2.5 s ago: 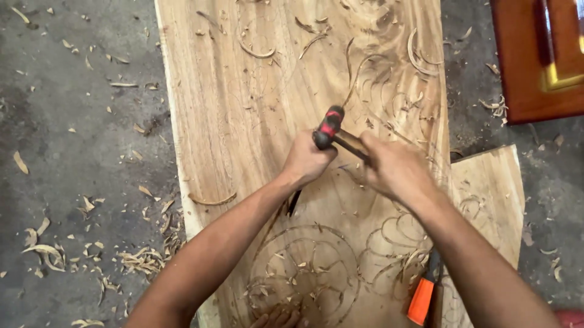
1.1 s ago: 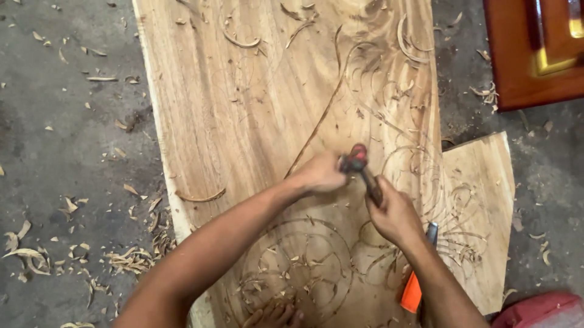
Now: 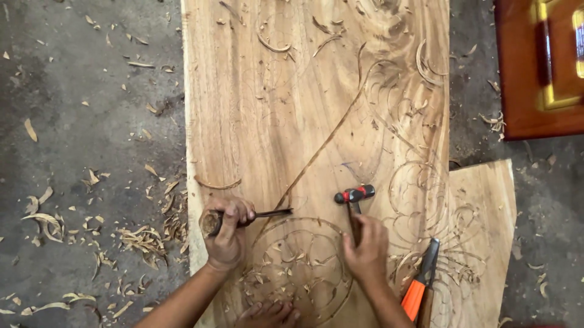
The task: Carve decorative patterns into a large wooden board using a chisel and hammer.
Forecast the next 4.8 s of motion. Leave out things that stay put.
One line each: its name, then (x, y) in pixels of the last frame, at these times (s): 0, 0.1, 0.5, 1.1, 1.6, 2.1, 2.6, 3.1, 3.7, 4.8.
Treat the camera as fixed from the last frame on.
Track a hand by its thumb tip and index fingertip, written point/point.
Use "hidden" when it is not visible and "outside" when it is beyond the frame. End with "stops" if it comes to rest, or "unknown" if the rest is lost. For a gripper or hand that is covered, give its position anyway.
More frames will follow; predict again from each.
red and black ball-peen hammer with wooden handle: (355, 214) (357, 215) (361, 213) (315, 227) (219, 260) (257, 218) (249, 206) (236, 200) (284, 173) (288, 171)
dark carving chisel with worn wooden handle: (245, 217) (245, 220) (247, 228) (250, 243) (245, 242) (240, 241) (241, 225) (251, 212) (265, 196) (277, 190)
left hand: (232, 207)/(231, 212) (230, 210)/(230, 215) (239, 224)/(238, 228) (267, 239)/(253, 232) (262, 230)/(257, 218) (257, 225)/(254, 215) (255, 214)/(254, 203) (259, 197)/(261, 192) (275, 186)/(271, 181) (290, 183)/(288, 173)
right hand: (345, 237)/(353, 219) (352, 234)/(367, 217) (356, 232)/(370, 219) (320, 222)/(312, 210) (237, 224)/(241, 225) (245, 211)/(254, 212) (253, 194)/(262, 192) (258, 184)/(258, 185) (290, 164)/(290, 168) (306, 166)/(301, 167)

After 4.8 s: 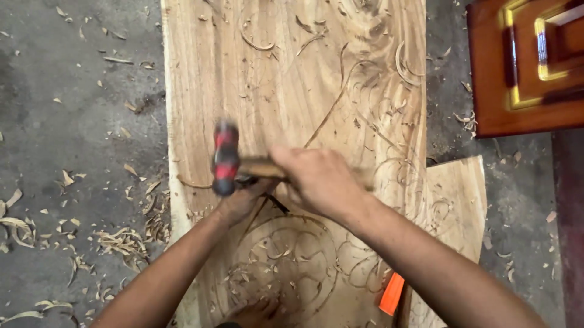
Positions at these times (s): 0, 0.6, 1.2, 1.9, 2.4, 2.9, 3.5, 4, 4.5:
red and black ball-peen hammer with wooden handle: (269, 169) (251, 188) (256, 201) (285, 203) (357, 242) (358, 242) (357, 243) (426, 236) (435, 156)
dark carving chisel with worn wooden handle: (258, 190) hidden hidden (282, 231) (281, 179) (332, 159) stops
left hand: (272, 182)/(269, 172) (253, 200)/(251, 192) (258, 209)/(253, 203) (265, 220)/(261, 212) (305, 160)/(292, 164) (372, 144)/(350, 149) (370, 146)/(349, 153) (364, 150)/(351, 158) (358, 152)/(350, 155)
right hand: (287, 163)/(283, 164) (270, 185)/(264, 179) (264, 195)/(265, 192) (290, 210)/(292, 198) (347, 249)/(357, 254) (348, 249)/(358, 249) (348, 250)/(356, 250) (398, 229)/(405, 228) (414, 159)/(414, 153)

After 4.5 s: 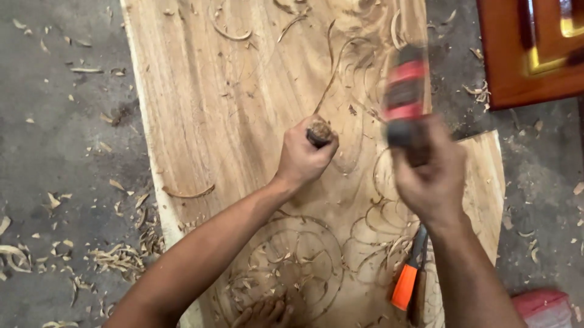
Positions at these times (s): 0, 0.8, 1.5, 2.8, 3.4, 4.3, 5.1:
red and black ball-peen hammer with wooden handle: (415, 137) (391, 145) (399, 149) (378, 196) (408, 233) (363, 245) (372, 177)
dark carving chisel with worn wooden handle: (308, 152) (313, 163) (317, 167) (333, 186) (335, 202) (312, 160) (320, 167)
left hand: (335, 138)/(327, 142) (343, 147)/(337, 146) (345, 158)/(341, 158) (356, 192)/(349, 193) (355, 206)/(353, 205) (344, 151)/(329, 154) (351, 169)/(343, 167)
right hand: (393, 142)/(391, 136) (393, 157)/(392, 149) (391, 165)/(393, 164) (392, 208)/(400, 207) (379, 228)/(387, 230) (346, 252)/(352, 250) (376, 191)/(378, 189)

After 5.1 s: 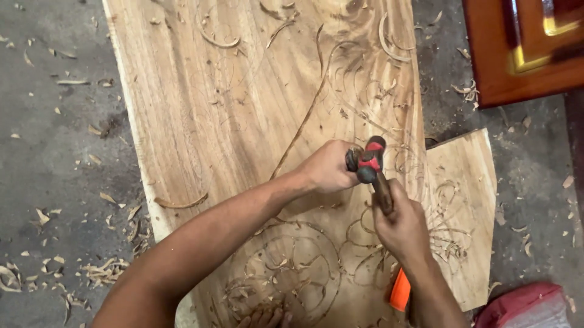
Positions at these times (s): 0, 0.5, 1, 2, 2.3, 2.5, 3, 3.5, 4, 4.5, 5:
red and black ball-peen hammer with wooden handle: (380, 184) (422, 218) (404, 240) (395, 229) (394, 222) (406, 219) (406, 200) (376, 187) (351, 198) (341, 217) (341, 217)
dark carving chisel with worn wooden handle: (328, 174) (342, 184) (345, 208) (343, 206) (339, 201) (340, 192) (323, 179) (292, 173) (158, 184) (166, 172) (169, 167)
left hand: (360, 176)/(352, 174) (366, 191)/(361, 192) (367, 219)/(360, 216) (364, 219)/(359, 217) (363, 212)/(359, 208) (361, 202)/(356, 200) (350, 184)/(345, 180) (327, 153)/(320, 153) (209, 171)/(203, 167) (203, 167)/(195, 164) (205, 166)/(199, 166)
right hand: (384, 198)/(386, 196) (392, 222)/(399, 215) (390, 242)/(399, 246) (381, 242)/(388, 239) (379, 233)/(387, 232) (393, 224)/(402, 226) (379, 202)/(383, 197) (358, 196)/(366, 198) (340, 199)/(354, 184) (259, 227)/(263, 214) (316, 251)/(303, 238)

